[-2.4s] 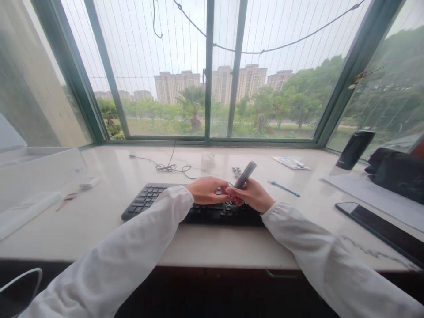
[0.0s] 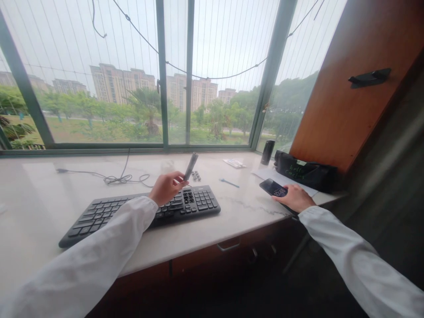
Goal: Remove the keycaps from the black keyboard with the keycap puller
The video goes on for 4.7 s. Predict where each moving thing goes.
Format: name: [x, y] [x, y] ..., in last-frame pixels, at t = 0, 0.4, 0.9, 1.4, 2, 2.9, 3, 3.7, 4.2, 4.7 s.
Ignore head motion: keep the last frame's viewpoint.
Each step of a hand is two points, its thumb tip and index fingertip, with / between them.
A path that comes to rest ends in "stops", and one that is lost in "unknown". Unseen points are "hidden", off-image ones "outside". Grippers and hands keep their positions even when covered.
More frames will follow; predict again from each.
dark gray keycap puller: [190, 168] [191, 168] [193, 168] [199, 170] [196, 179] [195, 181] [196, 181] [195, 182] [191, 182] [191, 179]
black smartphone: [281, 194] [275, 198] [262, 194] stops
left hand: [188, 182]/[186, 180] [189, 183]/[188, 182] [190, 184]/[189, 182] [190, 188]/[191, 187] [187, 194]/[184, 198] [187, 203]/[186, 204] [187, 204]/[187, 203] [183, 205]/[184, 206] [181, 206]/[182, 206] [180, 203]/[182, 205]
right hand: [272, 195]/[283, 188] [269, 197]/[278, 195] [211, 179]/[210, 170] [190, 177]/[194, 178] [188, 196]/[191, 193] [188, 197]/[190, 194] [189, 197]/[191, 194] [190, 204]/[191, 196] [187, 202]/[187, 195] [187, 200]/[187, 194]

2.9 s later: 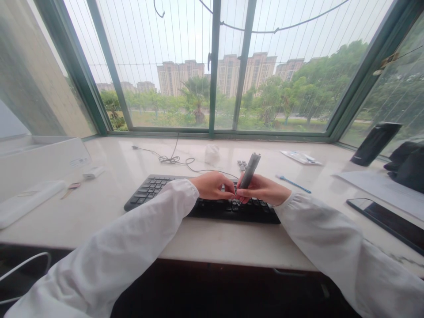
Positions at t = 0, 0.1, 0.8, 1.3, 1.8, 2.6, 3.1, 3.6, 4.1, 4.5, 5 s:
left hand: [234, 199]/[233, 199] [234, 200]/[233, 198] [229, 201]/[231, 202] [227, 200]/[228, 201] [226, 197]/[227, 200] [226, 200]/[226, 201] [224, 202]/[222, 204] [236, 200]/[237, 199] [235, 200]/[236, 197] [234, 200]/[236, 196] [234, 200]/[233, 198]
right hand: [238, 193]/[239, 188] [239, 194]/[240, 188] [240, 202]/[240, 191] [236, 199]/[235, 189] [236, 196]/[235, 188] [236, 198]/[235, 189] [234, 198]/[233, 193] [235, 196]/[232, 191] [235, 195]/[233, 189] [237, 194]/[234, 187] [234, 190]/[235, 187]

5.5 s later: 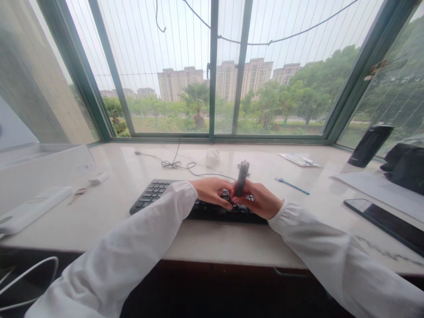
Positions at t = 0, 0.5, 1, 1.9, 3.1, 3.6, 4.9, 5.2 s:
dark gray keycap puller: [241, 180] [243, 182] [242, 183] [243, 184] [253, 166] [261, 158] [247, 171] [262, 162]
small black keycap: hidden hidden hidden hidden [242, 193] [251, 177] [236, 184] [233, 183]
left hand: [232, 209]/[234, 202] [244, 218]/[238, 204] [245, 212]/[237, 206] [241, 209]/[238, 207] [241, 204]/[235, 194] [243, 205]/[240, 197] [238, 190]/[236, 183] [233, 187]/[232, 184]
right hand: [234, 199]/[234, 194] [236, 199]/[235, 195] [236, 199]/[235, 195] [237, 199]/[237, 197] [245, 177]/[243, 180] [253, 167]/[248, 172] [238, 184]/[242, 191] [253, 168]/[253, 177]

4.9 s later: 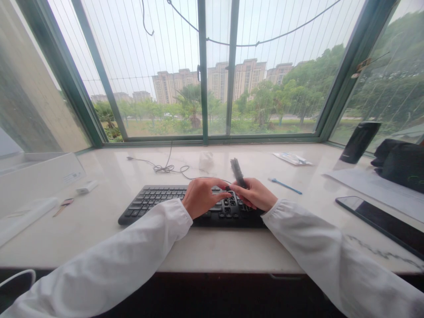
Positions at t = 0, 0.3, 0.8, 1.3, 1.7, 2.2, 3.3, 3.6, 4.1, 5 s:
dark gray keycap puller: [238, 174] [253, 163] [255, 166] [256, 166] [252, 167] [252, 167] [245, 173] stops
small black keycap: [227, 187] [225, 187] [219, 180] [237, 169] hidden hidden hidden hidden hidden hidden
left hand: [230, 193]/[228, 187] [225, 190]/[224, 187] [220, 182]/[217, 180] [237, 174]/[234, 172] [237, 178]/[237, 176] [236, 179]/[236, 177] [232, 177]/[233, 177] [234, 177]/[237, 177] stops
right hand: [229, 188]/[234, 194] [244, 170]/[245, 179] [254, 172]/[257, 178] [256, 173]/[257, 178] [254, 173]/[254, 178] [252, 174]/[253, 179] [247, 181]/[244, 180] [247, 179]/[244, 180] [248, 178]/[246, 179] [247, 181]/[242, 179]

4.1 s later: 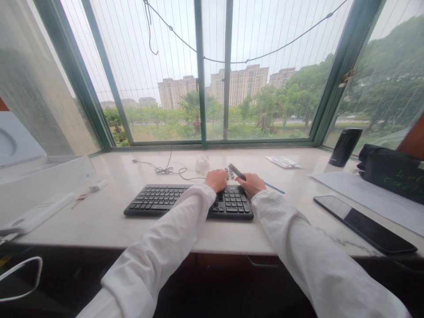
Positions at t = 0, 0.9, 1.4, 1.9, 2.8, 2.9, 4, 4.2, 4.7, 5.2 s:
dark gray keycap puller: [237, 172] [235, 174] [235, 175] [235, 174] [235, 175] [235, 175] [237, 173] [247, 164] [246, 164] [228, 178]
left hand: [224, 179]/[228, 178] [226, 179]/[227, 181] [224, 180]/[227, 180] [224, 178]/[225, 179] [224, 178]/[226, 180] [224, 178]/[225, 179] [220, 177]/[224, 177] [215, 172]/[218, 173] [200, 182]/[205, 183] [211, 205]/[206, 202]
right hand: [237, 179]/[237, 180] [237, 182]/[234, 180] [238, 182]/[235, 180] [238, 182]/[233, 180] [237, 182]/[233, 179] [237, 182]/[233, 179] [240, 179]/[235, 177] [243, 171]/[240, 168] [234, 170]/[230, 172] [219, 188]/[221, 190]

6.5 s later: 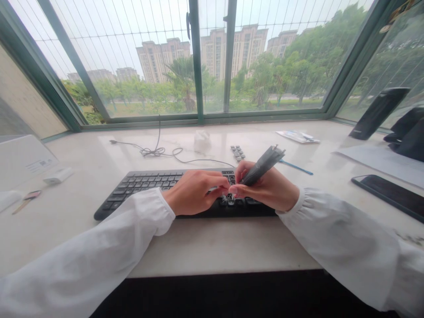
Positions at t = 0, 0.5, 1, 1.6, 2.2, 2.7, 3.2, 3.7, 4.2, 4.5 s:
dark gray keycap puller: [261, 168] [261, 172] [255, 167] [252, 164] [245, 164] [244, 164] [243, 164] [242, 162] [241, 164] [238, 164]
left hand: [223, 189]/[225, 194] [224, 195]/[227, 200] [225, 195]/[226, 199] [225, 194]/[225, 200] [222, 193]/[222, 199] [229, 194]/[232, 196] [233, 192]/[235, 197] [231, 191]/[231, 196] [236, 195]/[232, 198] [233, 194]/[232, 198]
right hand: [232, 195]/[240, 184] [238, 206]/[238, 188] [235, 199]/[237, 187] [234, 197]/[237, 188] [230, 199]/[234, 188] [230, 197]/[234, 188] [233, 197]/[232, 184] stops

